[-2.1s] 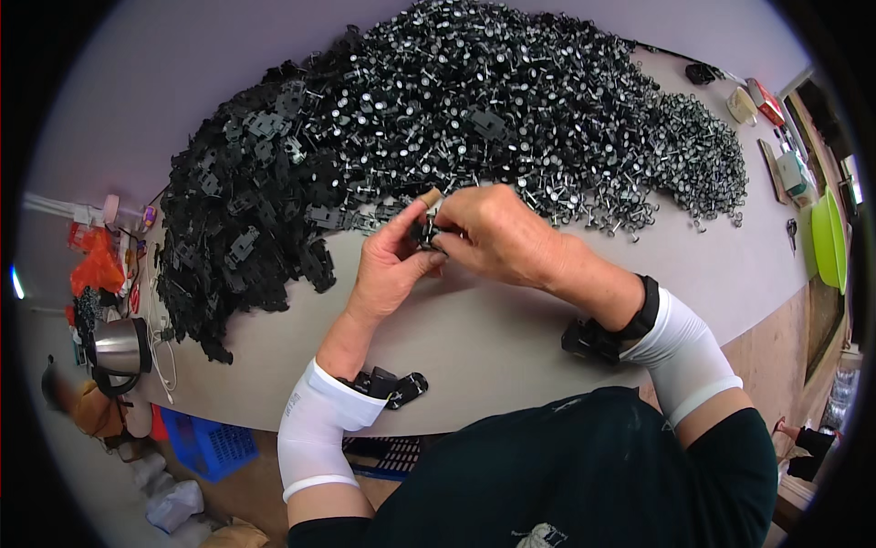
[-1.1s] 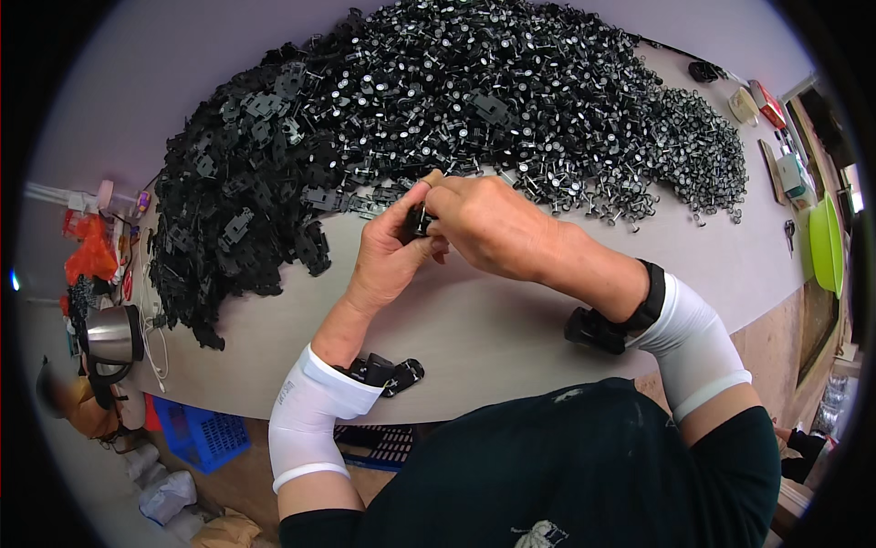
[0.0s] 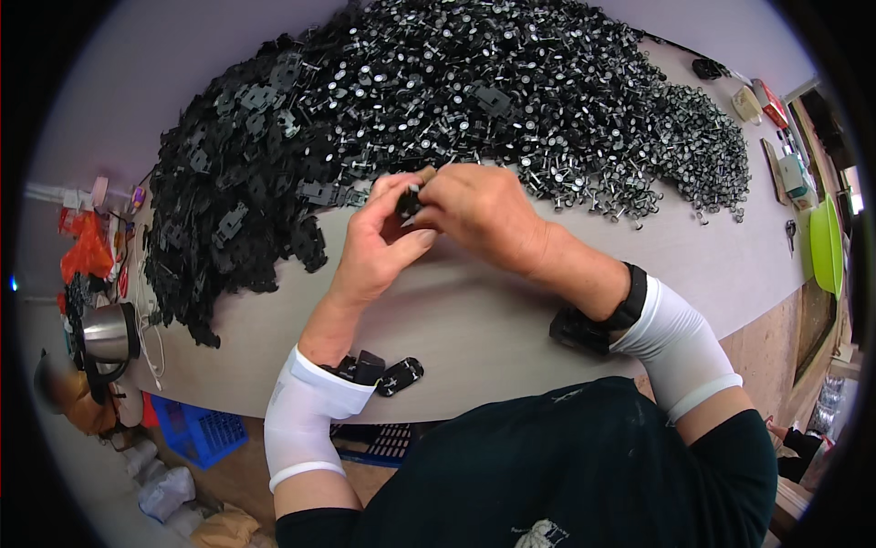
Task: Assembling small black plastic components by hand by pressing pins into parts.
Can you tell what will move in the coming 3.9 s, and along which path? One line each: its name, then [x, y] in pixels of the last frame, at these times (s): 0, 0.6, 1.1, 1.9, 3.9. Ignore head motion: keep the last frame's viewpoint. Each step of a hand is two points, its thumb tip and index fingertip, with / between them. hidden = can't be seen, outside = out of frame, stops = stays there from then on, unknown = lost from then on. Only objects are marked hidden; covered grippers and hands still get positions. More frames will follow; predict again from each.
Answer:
black plastic toy car chassis: [409, 203] [406, 219] [418, 212] [412, 211] [429, 336]
metal axle pin with wheels: hidden hidden [492, 201] [433, 208] hidden
left hand: [430, 230]/[425, 180] [399, 200]/[406, 204] [417, 211]/[418, 198] [399, 204]/[398, 205] [377, 195]/[386, 194]
right hand: [427, 217]/[441, 204] [515, 187]/[525, 180] [503, 207]/[502, 189] [441, 227]/[437, 198] [430, 201]/[440, 199]

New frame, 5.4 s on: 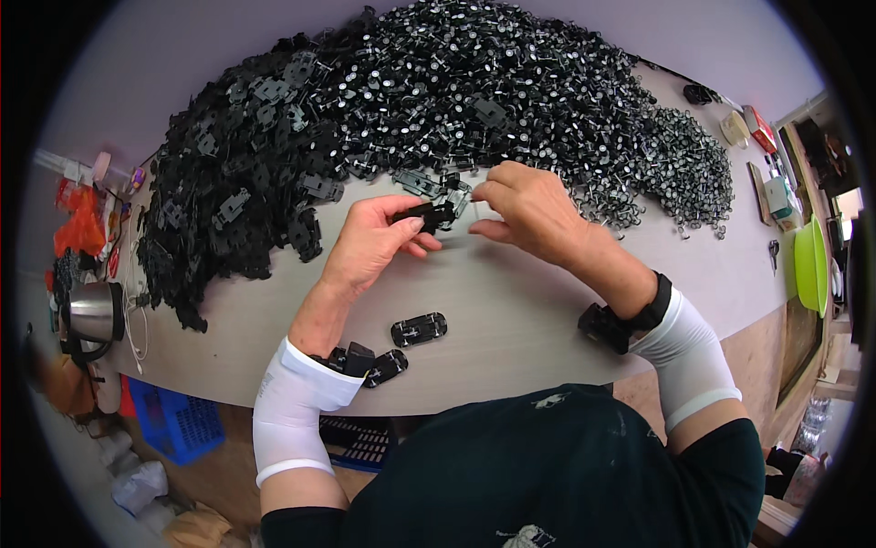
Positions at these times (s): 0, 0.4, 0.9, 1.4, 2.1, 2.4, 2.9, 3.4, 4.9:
black plastic toy car chassis: [426, 215] [434, 217] [426, 194] [419, 206] [423, 213] [426, 213] [402, 196] [408, 202] [405, 192]
black plastic toy car chassis: hidden hidden hidden [452, 192] [452, 192] [473, 256] [446, 232] [456, 220] [456, 220]
metal axle pin with wheels: [475, 210] [451, 213] hidden hidden hidden hidden hidden hidden hidden
left hand: [422, 219]/[432, 205] [423, 216]/[440, 211] [423, 204]/[436, 184] [419, 203]/[422, 192] [429, 214]/[431, 198] [430, 216]/[434, 197] [409, 198]/[410, 183] [417, 202]/[418, 187] [410, 203]/[401, 162]
right hand: [485, 227]/[490, 203] [462, 227]/[453, 196] [451, 205]/[448, 181] [477, 175]/[464, 172] [524, 287]/[510, 255] [499, 277]/[493, 254] [472, 251]/[465, 236] [496, 209]/[487, 199] [438, 200]/[439, 189]

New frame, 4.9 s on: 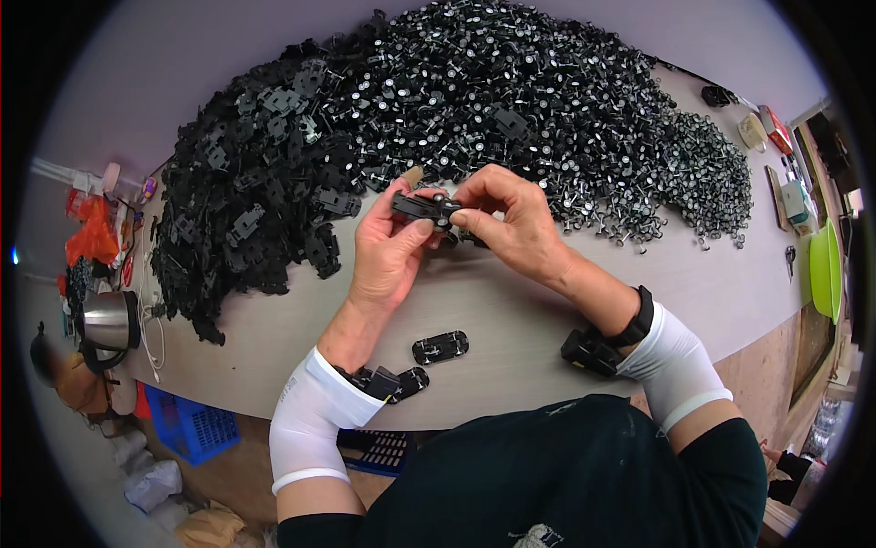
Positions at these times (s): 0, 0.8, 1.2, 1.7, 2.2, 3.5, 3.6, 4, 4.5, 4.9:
black plastic toy car chassis: [439, 347] [439, 347] [439, 347] [410, 431] hidden hidden hidden hidden hidden hidden
black plastic toy car chassis: [407, 385] [407, 385] [407, 385] [386, 426] hidden hidden hidden hidden hidden hidden
black plastic toy car chassis: [426, 210] [436, 225] [440, 232] [375, 399] [364, 415] stops
black plastic toy car chassis: [468, 236] [468, 236] [468, 236] [468, 236] [492, 240] [448, 201] [442, 196] [458, 193] [454, 201] [455, 208]
small wheeled gearbox: hidden hidden hidden [447, 239] [447, 239] [450, 256] [462, 260] [482, 199] [459, 200] hidden
left hand: [431, 219]/[420, 175] [434, 216]/[448, 217] [434, 212]/[450, 220] [430, 204]/[427, 203] [449, 210]/[454, 167] [443, 197]/[452, 185] [442, 195]/[454, 184] [457, 216]/[457, 179] [462, 220]/[463, 165] [461, 223]/[463, 166]
right hand: [459, 215]/[461, 204] [446, 228]/[449, 205] [463, 227]/[459, 221] [433, 399]/[403, 388] [506, 230]/[499, 218] [465, 268]/[468, 261] [477, 264]/[478, 252] [482, 206]/[482, 209] [477, 211]/[483, 201] [477, 217]/[486, 209]

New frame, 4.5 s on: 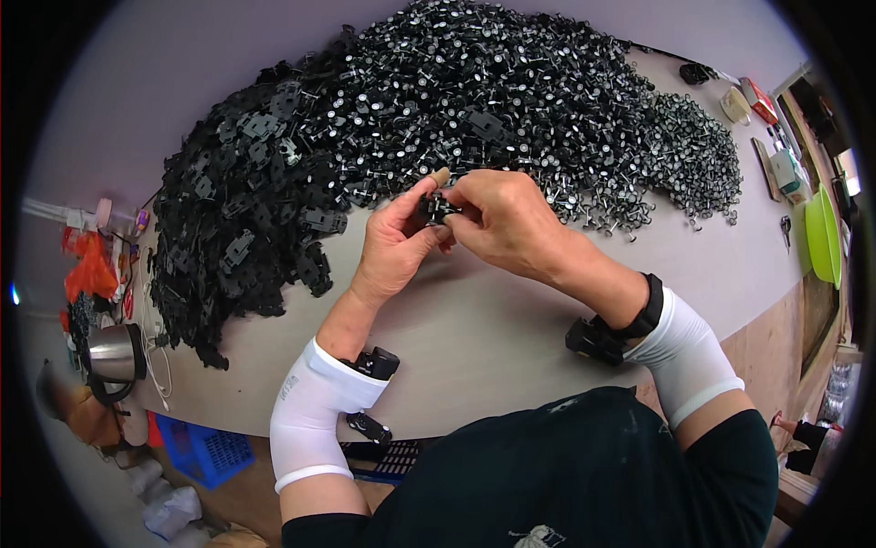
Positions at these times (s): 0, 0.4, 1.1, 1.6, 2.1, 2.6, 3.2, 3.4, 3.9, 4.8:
black plastic toy car chassis: [435, 210] [437, 217] [419, 213] [423, 209] [413, 214] [418, 212] [403, 413] stops
metal axle pin with wheels: hidden hidden hidden [485, 223] [466, 226] [435, 208] hidden hidden hidden hidden
left hand: [447, 227]/[442, 172] [446, 230]/[442, 174] [421, 205]/[425, 203] [419, 199]/[424, 195] [413, 195]/[407, 208] [406, 193]/[408, 207] [387, 212]/[392, 194] [402, 223]/[403, 200] [411, 230]/[410, 217] [419, 222]/[430, 207]
right hand: [459, 218]/[465, 207] [460, 223]/[468, 215] [535, 187]/[541, 184] [513, 210]/[508, 201] [476, 238]/[468, 214] [440, 227]/[438, 200] [440, 365]/[429, 353] [444, 226]/[453, 214] [459, 195]/[457, 181] [486, 250]/[495, 238]

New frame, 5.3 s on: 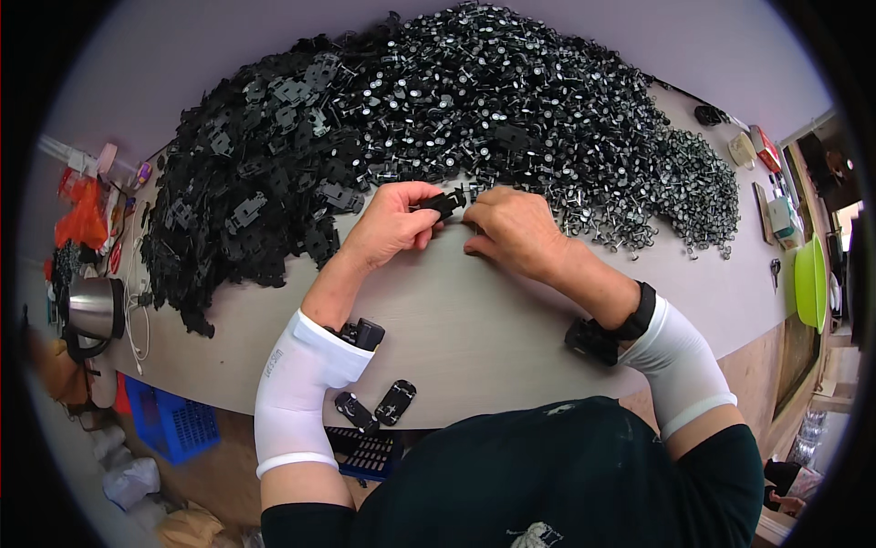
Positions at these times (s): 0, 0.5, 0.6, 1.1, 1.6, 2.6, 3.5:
black plastic toy car chassis: [439, 204] [445, 213] [447, 212] [436, 181] [423, 185] [432, 201] [435, 192]
metal axle pin with wheels: [469, 236] [459, 210] [462, 208] hidden hidden hidden hidden
small wheeled gearbox: hidden hidden hidden hidden hidden [470, 221] [441, 197]
left hand: [437, 215]/[449, 207] [437, 220]/[446, 213] [438, 219]/[447, 214] [425, 186]/[436, 170] [417, 181]/[427, 168] [426, 192]/[438, 176] [441, 213]/[434, 161]
right hand: [475, 247]/[474, 222] [469, 224]/[458, 197] [468, 224]/[458, 194] [448, 199]/[449, 178] [469, 203]/[494, 200] [489, 221]/[490, 210] [457, 206]/[459, 195]

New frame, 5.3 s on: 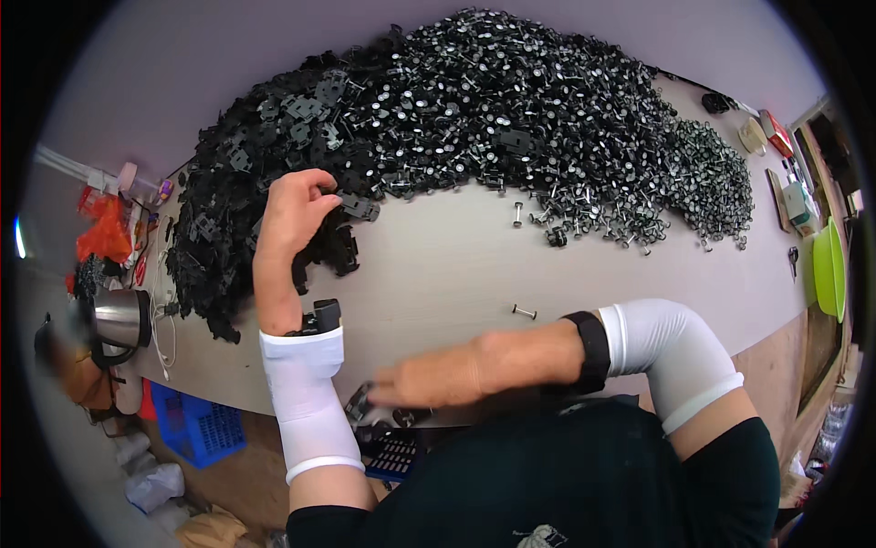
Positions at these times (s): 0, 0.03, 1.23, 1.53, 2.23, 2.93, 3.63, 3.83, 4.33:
black plastic toy car chassis: [361, 401] [359, 408] [385, 420] [385, 420] hidden hidden hidden hidden hidden
black plastic toy car chassis: [357, 205] [357, 204] hidden hidden hidden [517, 253] [502, 256] [488, 257] [522, 257]
metal axle pin with wheels: [524, 312] [524, 312] [520, 299] [519, 297] [519, 297] [519, 297] [521, 296] [533, 267] [531, 241]
left hand: [338, 206]/[336, 188] [338, 205]/[335, 186] [448, 191]/[432, 135] [466, 198]/[466, 163] [476, 162]/[477, 151] [500, 263]/[503, 250] [487, 255]/[487, 239] [480, 255]/[481, 242] [506, 261]/[511, 251]
right hand: [417, 378]/[397, 374] [423, 398]/[397, 397] [527, 315]/[505, 295] [524, 282]/[504, 255] [517, 272]/[500, 252] [522, 242]/[514, 244] [540, 309]/[512, 288] [537, 286]/[524, 254] [530, 254]/[518, 224]

